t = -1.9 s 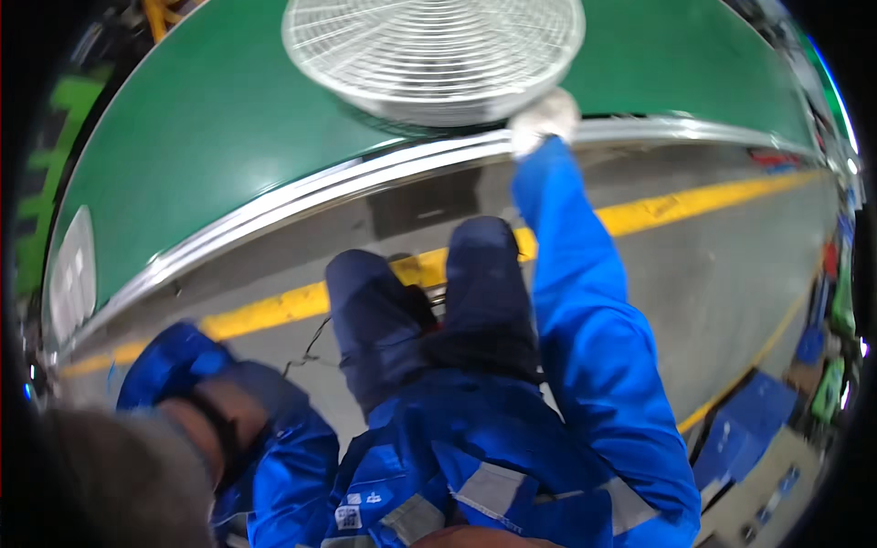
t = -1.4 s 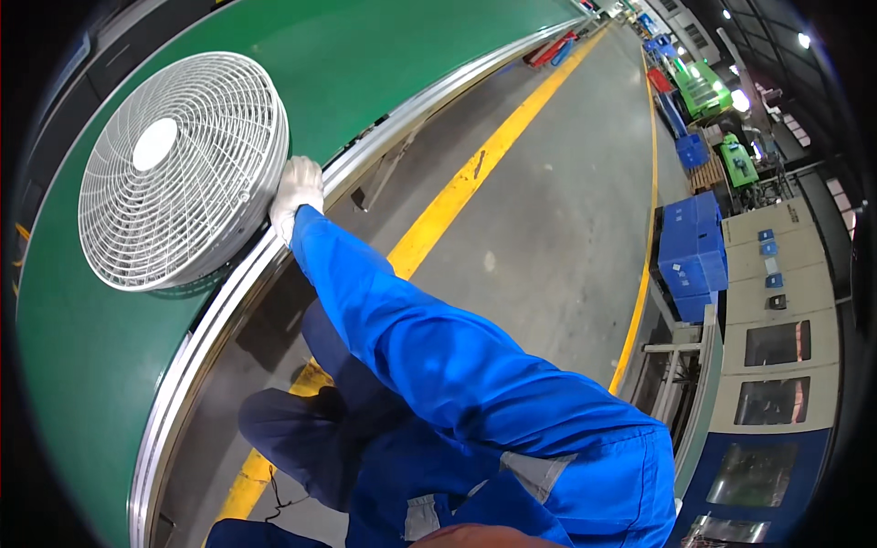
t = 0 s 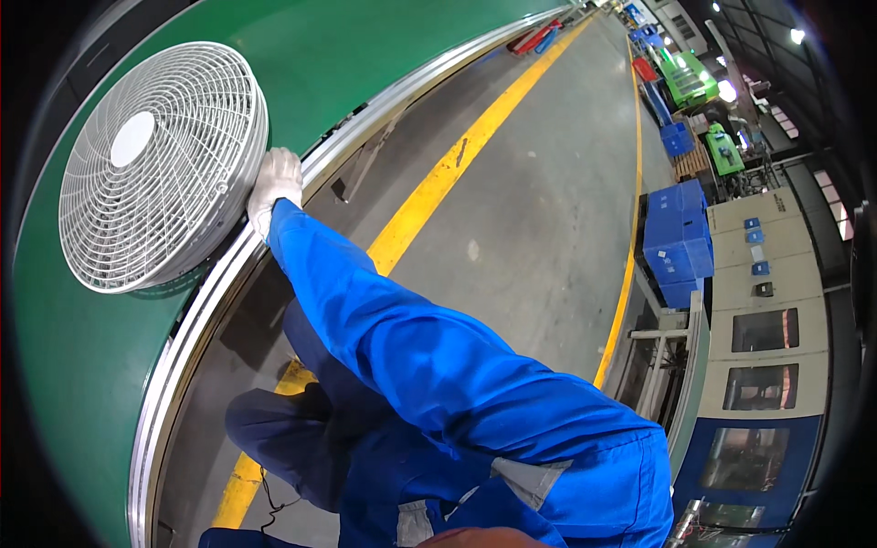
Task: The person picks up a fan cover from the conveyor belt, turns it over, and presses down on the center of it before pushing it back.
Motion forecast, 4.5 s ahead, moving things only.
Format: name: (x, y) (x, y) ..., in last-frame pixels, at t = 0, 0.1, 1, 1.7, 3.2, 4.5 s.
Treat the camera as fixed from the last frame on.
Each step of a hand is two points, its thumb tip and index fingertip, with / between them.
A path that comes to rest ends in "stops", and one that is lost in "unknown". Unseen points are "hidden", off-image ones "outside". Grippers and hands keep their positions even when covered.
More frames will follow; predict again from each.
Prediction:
stack of white round fan covers: (163, 167) (157, 170) (187, 130) (165, 148) (165, 143) (174, 146)
left hand: (109, 437)/(84, 430) (108, 440)/(83, 433) (131, 372)/(113, 373) (126, 388)/(112, 393) (123, 390)/(121, 392) (125, 397)/(112, 395)
right hand: (263, 180)/(265, 153) (258, 183)/(259, 156) (294, 142)/(287, 147) (278, 140)/(278, 124) (290, 128)/(281, 134) (277, 151)/(278, 143)

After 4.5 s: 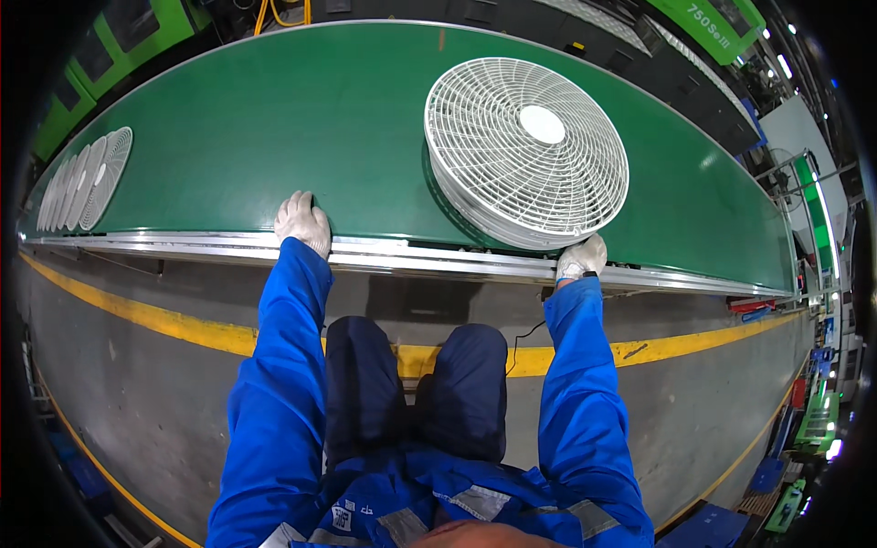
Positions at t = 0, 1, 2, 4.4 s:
right hand: (577, 237)/(580, 233) (569, 239)/(574, 238) (570, 224)/(560, 217) (573, 234)/(577, 226)

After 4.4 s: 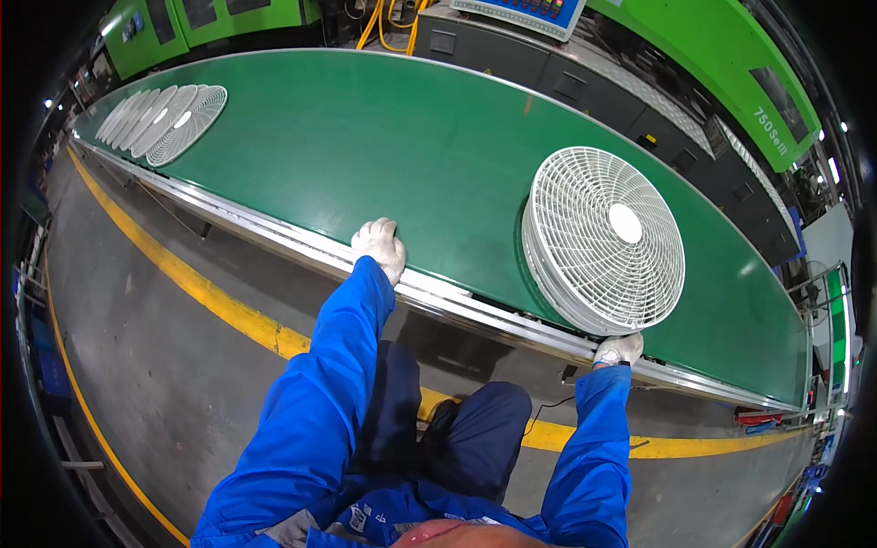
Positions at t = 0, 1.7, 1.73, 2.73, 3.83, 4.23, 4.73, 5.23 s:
right hand: (619, 325)/(624, 318) (522, 340)/(526, 326) (515, 332)/(519, 318) (480, 306)/(491, 290) (487, 387)/(491, 385) stops

